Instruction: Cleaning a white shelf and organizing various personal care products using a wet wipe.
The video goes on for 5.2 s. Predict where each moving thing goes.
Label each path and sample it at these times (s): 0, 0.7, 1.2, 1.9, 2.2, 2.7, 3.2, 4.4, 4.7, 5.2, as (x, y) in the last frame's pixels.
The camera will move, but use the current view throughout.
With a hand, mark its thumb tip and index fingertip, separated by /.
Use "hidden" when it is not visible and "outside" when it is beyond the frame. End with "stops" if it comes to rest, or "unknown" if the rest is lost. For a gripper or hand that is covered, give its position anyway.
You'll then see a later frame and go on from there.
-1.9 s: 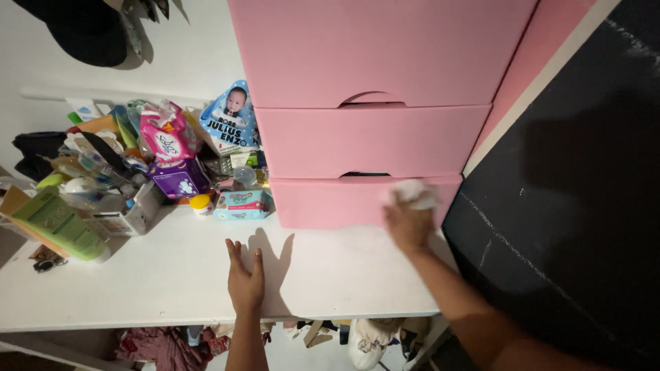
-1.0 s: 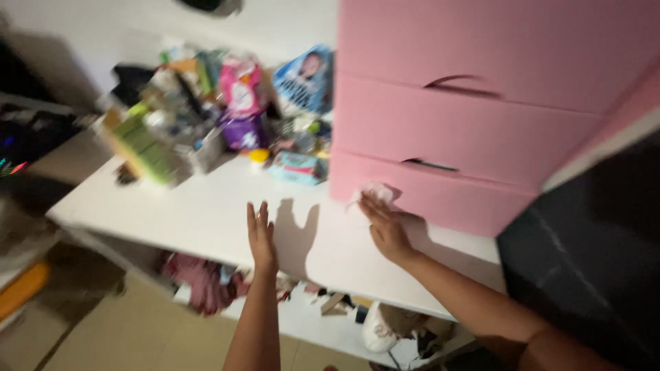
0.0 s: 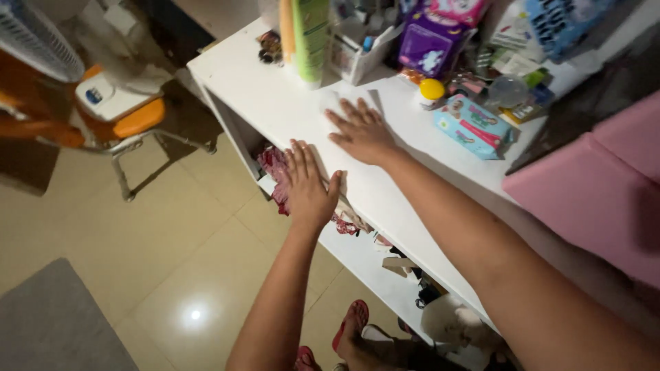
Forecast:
white wet wipe: (349, 107) (486, 198) (342, 142) (226, 64) (204, 39) (226, 16) (231, 80) (301, 100) (262, 126) (346, 73)
left hand: (341, 170)/(304, 143) (357, 166)/(320, 136) (329, 176)/(302, 141) (246, 166)/(205, 140) (214, 158)/(175, 134) (171, 138)/(131, 111) (210, 94)/(179, 66) (236, 92)/(208, 69) stops
right hand: (332, 138)/(328, 111) (458, 219)/(478, 185) (336, 182)/(332, 146) (216, 98)/(215, 63) (193, 66)/(196, 35) (201, 36)/(221, 6) (232, 112)/(224, 75) (285, 144)/(282, 109) (263, 168)/(252, 127) (317, 95)/(336, 67)

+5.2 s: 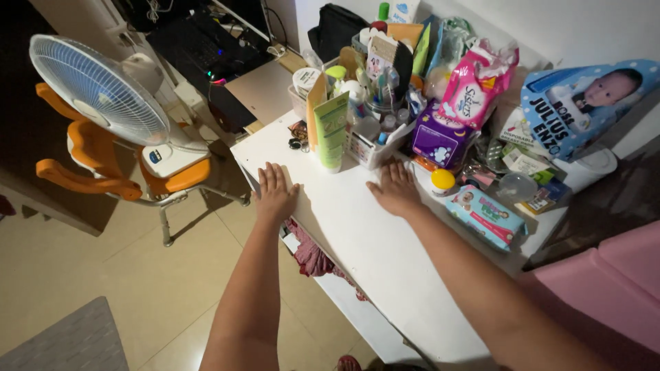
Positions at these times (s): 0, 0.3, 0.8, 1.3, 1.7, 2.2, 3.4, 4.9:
white wet wipe: (396, 170) (362, 222) (390, 179) (399, 218) (364, 215) (405, 200) (281, 183) (289, 196)
left hand: (298, 184)/(276, 164) (298, 183)/(276, 162) (299, 181)/(277, 161) (301, 180)/(278, 159) (302, 182)/(279, 161) (300, 183)/(279, 162) (293, 193)/(276, 173) (305, 205)/(276, 193)
right hand: (369, 188)/(386, 164) (343, 264)/(351, 219) (368, 203)/(378, 173) (383, 253)/(387, 214) (349, 253)/(353, 210) (392, 231)/(395, 197) (418, 196)/(406, 181) (414, 194)/(401, 181)

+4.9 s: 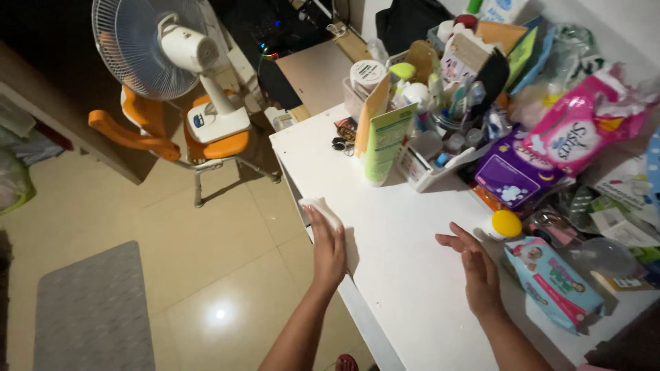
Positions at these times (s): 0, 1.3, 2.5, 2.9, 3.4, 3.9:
white wet wipe: (323, 211) (315, 199) (460, 302) (446, 313) (427, 230) (317, 181)
left hand: (338, 225)/(310, 205) (331, 211)/(305, 190) (467, 348)/(454, 289) (443, 361)/(444, 305) (438, 265)/(423, 222) (336, 199)/(322, 175)
right hand: (467, 250)/(453, 227) (461, 248)/(449, 226) (486, 246)/(464, 223) (509, 241)/(472, 223) (517, 242)/(471, 221) (524, 242)/(475, 218)

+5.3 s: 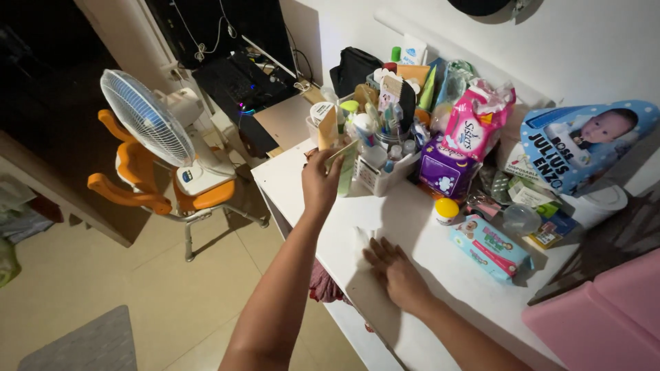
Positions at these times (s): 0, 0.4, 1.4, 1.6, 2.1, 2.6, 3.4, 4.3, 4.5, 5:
white wet wipe: (365, 244) (316, 185) outside outside outside outside (60, 354) (60, 325) (56, 275) (33, 335)
green shampoo tube: (345, 167) (244, 243) outside outside outside outside outside (114, 369) (68, 340) (38, 325)
left hand: (339, 159)/(334, 152) (162, 233)/(184, 235) outside outside outside outside outside (44, 360)/(48, 354) outside/(72, 359) outside/(83, 339)
right hand: (377, 271)/(364, 250) (341, 212)/(327, 203) outside outside outside outside (74, 346)/(53, 354) (81, 328)/(66, 326) (59, 293)/(43, 281) (17, 350)/(32, 335)

